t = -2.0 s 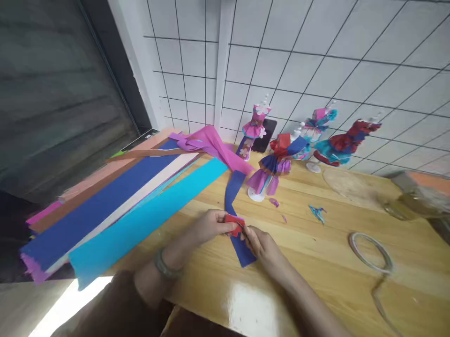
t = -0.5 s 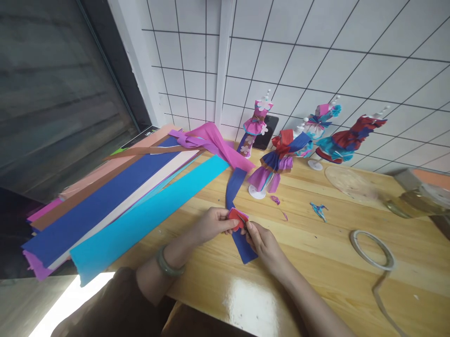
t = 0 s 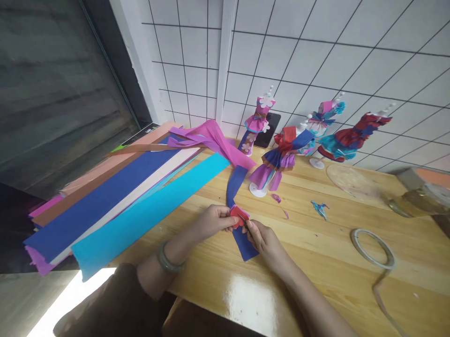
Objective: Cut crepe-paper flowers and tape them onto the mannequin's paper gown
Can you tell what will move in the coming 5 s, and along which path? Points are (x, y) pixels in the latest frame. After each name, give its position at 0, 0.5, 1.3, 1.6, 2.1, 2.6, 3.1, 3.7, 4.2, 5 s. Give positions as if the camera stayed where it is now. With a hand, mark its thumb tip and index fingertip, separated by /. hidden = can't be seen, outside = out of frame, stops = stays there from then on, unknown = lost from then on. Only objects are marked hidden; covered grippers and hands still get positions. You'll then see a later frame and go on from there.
left hand: (241, 220)/(240, 224) (240, 219)/(239, 224) (239, 216)/(236, 223) (238, 215)/(236, 222) (237, 208)/(237, 222) (240, 219)/(237, 224) stops

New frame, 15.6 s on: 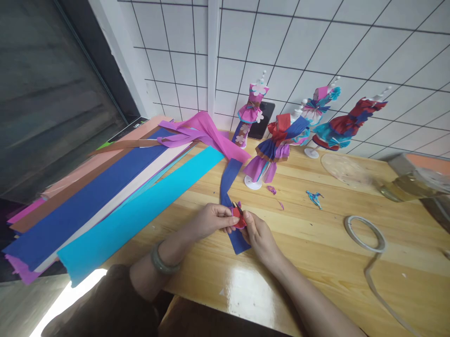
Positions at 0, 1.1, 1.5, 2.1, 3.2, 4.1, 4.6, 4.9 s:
right hand: (244, 212)/(241, 228) (244, 215)/(243, 233) (244, 215)/(243, 233) (244, 216)/(244, 233) (245, 217)/(248, 234) stops

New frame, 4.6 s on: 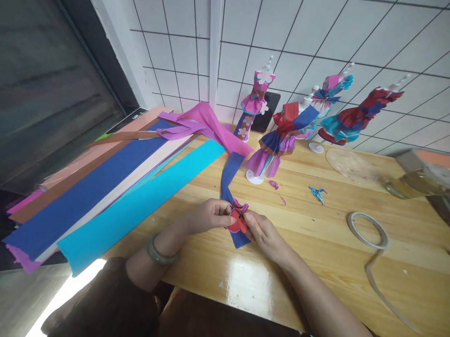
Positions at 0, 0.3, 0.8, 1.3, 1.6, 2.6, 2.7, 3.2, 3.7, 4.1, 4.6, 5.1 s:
folded red and pink crepe paper: (238, 218) (237, 219) (237, 219) (237, 220) (236, 219) (234, 215) (234, 215) (233, 213) (232, 216) (232, 216) (232, 215) (229, 212)
left hand: (237, 221)/(235, 221) (237, 222)/(234, 222) (237, 220)/(233, 221) (237, 219)/(234, 220) (238, 218)/(233, 221) (235, 213)/(232, 215) (235, 213)/(231, 214) (234, 209)/(231, 212) (236, 214)/(231, 216) (236, 213)/(232, 214) (236, 213)/(230, 216) (232, 209)/(227, 211)

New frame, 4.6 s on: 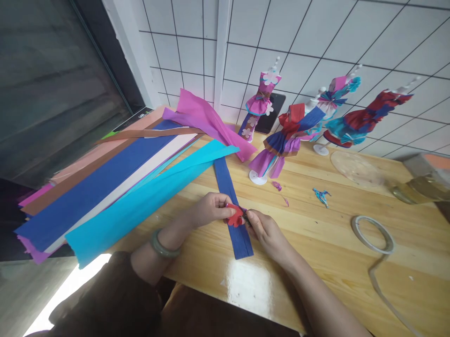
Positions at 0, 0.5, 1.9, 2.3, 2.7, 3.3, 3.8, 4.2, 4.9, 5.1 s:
folded red and pink crepe paper: (235, 214) (233, 211) (242, 213) (251, 204) (251, 201) (245, 203) (239, 198) (244, 204) (241, 198) (238, 195)
black and yellow thread snips: (245, 213) (247, 213) (264, 206) (272, 204) (265, 202) (261, 205) (268, 202) (264, 204) (268, 204) (254, 209)
left hand: (239, 212)/(233, 215) (235, 208)/(230, 210) (239, 201)/(241, 209) (254, 205)/(253, 207) (255, 203)/(252, 207) (249, 203)/(249, 206) (243, 195)/(240, 199) (245, 202)/(241, 206) (241, 194)/(241, 197) (240, 192)/(240, 194)
right hand: (248, 213)/(245, 228) (250, 212)/(245, 226) (249, 211)/(248, 214) (255, 205)/(253, 207) (252, 204)/(252, 211) (246, 211)/(245, 214) (256, 202)/(252, 202) (248, 207)/(247, 212) (258, 206)/(251, 209) (260, 203)/(244, 216)

